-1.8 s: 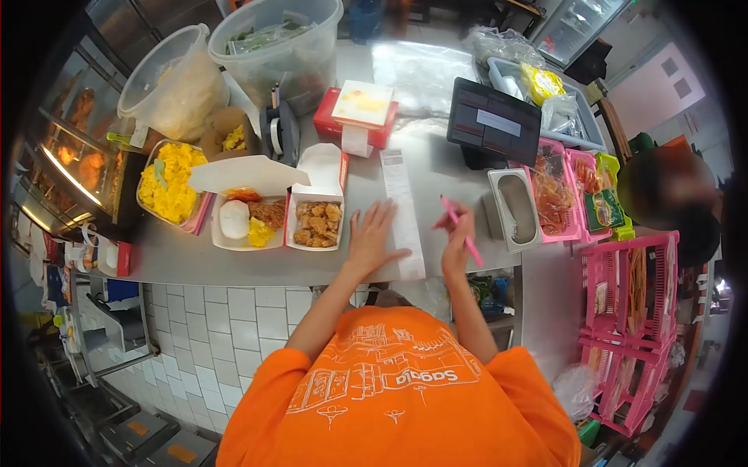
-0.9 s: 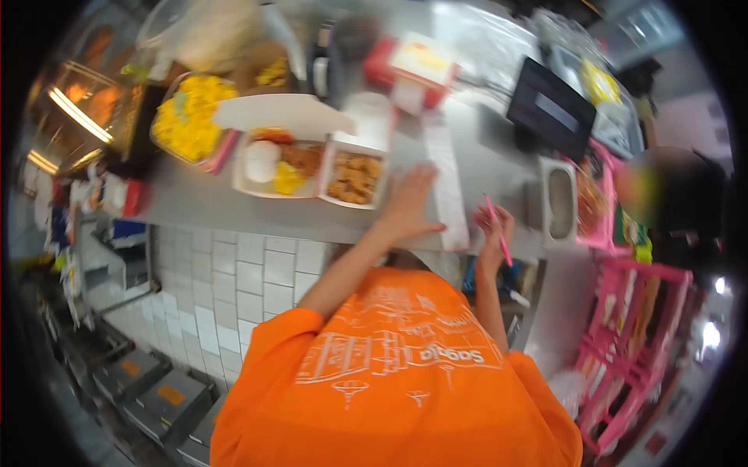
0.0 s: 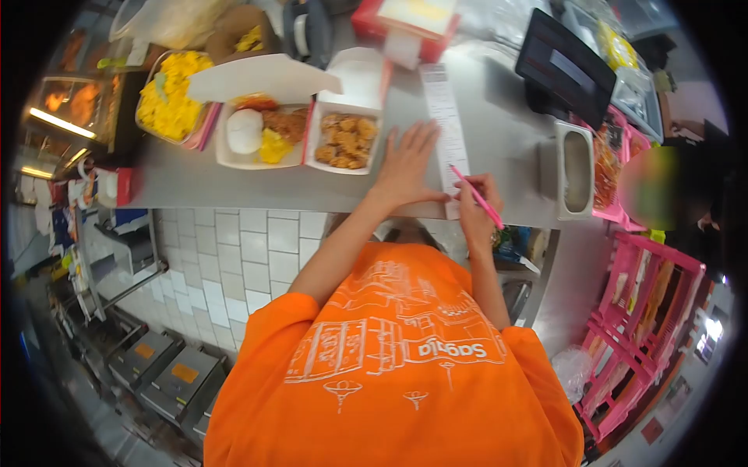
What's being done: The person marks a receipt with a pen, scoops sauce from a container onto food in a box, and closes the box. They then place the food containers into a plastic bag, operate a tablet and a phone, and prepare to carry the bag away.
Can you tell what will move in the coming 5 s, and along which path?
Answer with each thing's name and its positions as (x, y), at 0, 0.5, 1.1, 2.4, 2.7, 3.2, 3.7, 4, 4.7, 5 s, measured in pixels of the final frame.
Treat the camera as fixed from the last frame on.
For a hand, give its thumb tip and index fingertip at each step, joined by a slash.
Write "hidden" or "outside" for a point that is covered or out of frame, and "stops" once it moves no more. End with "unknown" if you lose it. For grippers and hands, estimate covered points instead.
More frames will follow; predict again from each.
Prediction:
pink pen: (477, 197) (468, 197) (494, 222) (499, 226) (490, 234) (485, 231) (487, 226) (460, 194) (465, 180) (463, 187)
right hand: (465, 183)/(468, 183) (462, 183)/(465, 183) (485, 198)/(486, 197) (489, 199)/(492, 194) (483, 206)/(487, 202) (477, 203)/(479, 203) (478, 198)/(482, 193) (476, 202)/(466, 176) (423, 176)/(425, 177) (381, 162)/(391, 171)

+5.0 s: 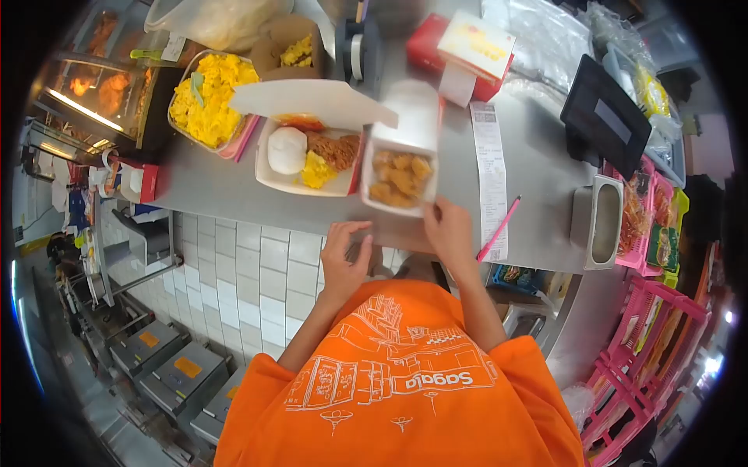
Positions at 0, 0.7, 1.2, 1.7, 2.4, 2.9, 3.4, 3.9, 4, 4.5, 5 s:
small box of fried chicken bites: (400, 176) (416, 188) (416, 188) (416, 188) (416, 188) (416, 188) (416, 188) hidden hidden hidden hidden
left hand: (367, 237)/(368, 227) (405, 306)/(403, 297) (440, 449)/(444, 448) (474, 429)/(473, 423) (375, 400)/(374, 398) (418, 369)/(418, 367) (435, 360)/(431, 353) (489, 405)/(484, 401) (495, 402)/(491, 397) (572, 412)/(570, 409) (634, 368)/(633, 367)
right hand: (428, 202)/(436, 211) (432, 335)/(432, 337) (421, 438)/(425, 435) (408, 447)/(412, 444) (351, 441)/(355, 437) (381, 424)/(380, 419) outside (478, 460)/(478, 462) (489, 456)/(490, 457) (608, 430)/(607, 428) (605, 390)/(604, 391)

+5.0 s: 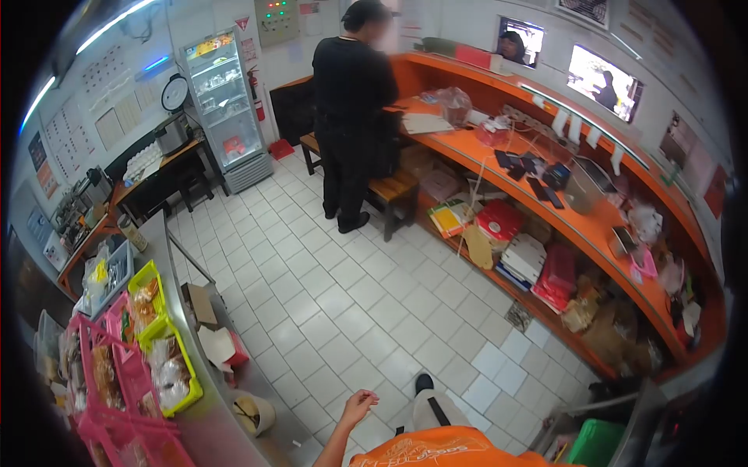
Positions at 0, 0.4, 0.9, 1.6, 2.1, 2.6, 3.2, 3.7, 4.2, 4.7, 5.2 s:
left hand: (372, 397)/(374, 397) (321, 361)/(318, 365) (237, 254)/(237, 257) (173, 205)/(175, 206) (128, 224)/(129, 226) (88, 260)/(90, 261) (53, 229)/(53, 230) (55, 207)/(56, 207) unknown
right hand: (503, 400)/(507, 401) (441, 280)/(446, 283) (365, 230)/(367, 229) (216, 165)/(219, 167) (165, 201)/(167, 202) (82, 239)/(82, 242) (68, 226)/(68, 226) (64, 234)/(65, 231) unknown

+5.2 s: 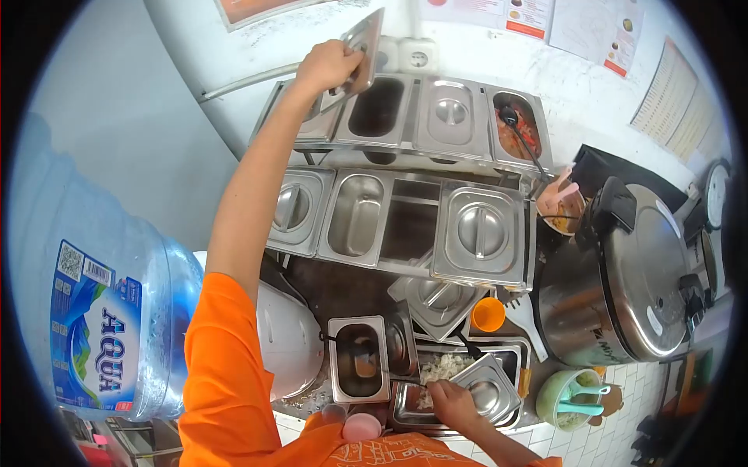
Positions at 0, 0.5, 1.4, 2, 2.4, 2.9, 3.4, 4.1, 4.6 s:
black ladle: (389, 375) (396, 381) (393, 364) (393, 365) (402, 367) (411, 366) (404, 362) (414, 357) (400, 363)
steel pan lid: (354, 61) (338, 68) (318, 103) (314, 106) (307, 106) stops
steel pan lid: (450, 114) (450, 114) (450, 114) (450, 114) (450, 114) (450, 114) (452, 115) (438, 64) (450, 115)
left hand: (360, 55)/(349, 67) (348, 65)/(336, 76) (324, 98)/(309, 102) (326, 99)/(310, 100) (394, 99)/(369, 100) (386, 97)/(374, 99) (459, 115)/(441, 108) (449, 63)/(425, 67) (463, 114)/(443, 110)

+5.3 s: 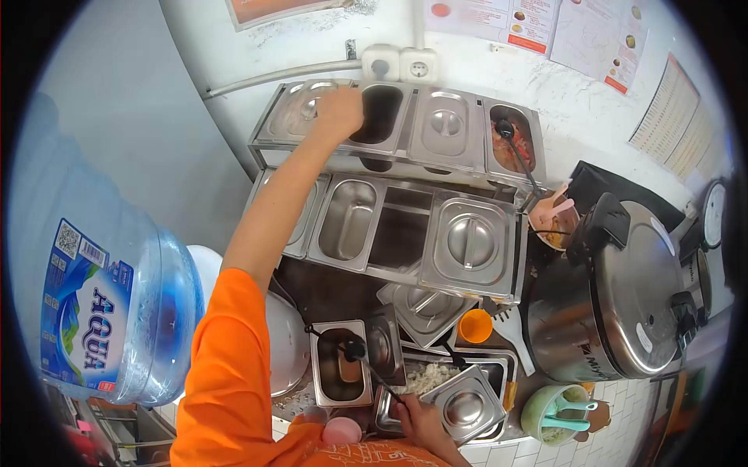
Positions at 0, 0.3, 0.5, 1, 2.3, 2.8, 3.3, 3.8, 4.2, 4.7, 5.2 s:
black ladle: (374, 370) (383, 367) (383, 368) (394, 401) hidden hidden (653, 444) outside (516, 455) (435, 433) (345, 389)
steel pan of dark sauce: (376, 116) (382, 115) (383, 108) (365, 69) outside hidden (644, 453) outside outside outside outside
left hand: (360, 110)/(348, 105) (363, 113)/(349, 109) (368, 97)/(351, 101) (337, 59)/(331, 72) outside unknown
right hand: (402, 406)/(404, 401) (406, 408)/(409, 403) (406, 408)/(410, 403) (410, 431)/(412, 424) unknown

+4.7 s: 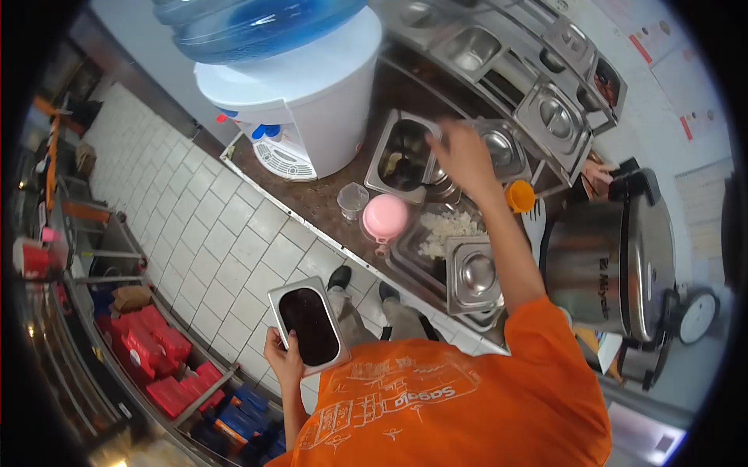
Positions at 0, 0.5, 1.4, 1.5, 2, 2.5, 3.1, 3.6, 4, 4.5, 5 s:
black ladle: (491, 250) (426, 162) (554, 459) (552, 466) outside outside outside outside outside outside hidden
steel pan of dark sauce: (309, 326) (280, 282) (472, 414) (496, 426) (553, 457) outside outside outside outside outside outside
left hand: (292, 330)/(288, 340) (264, 280)/(257, 286) (469, 409)/(469, 410) (496, 422)/(496, 423) (559, 453)/(560, 453) outside outside outside outside outside outside
right hand: (430, 142)/(438, 136) (455, 190)/(453, 178) outside outside (432, 466)/(429, 464) outside outside outside outside outside outside

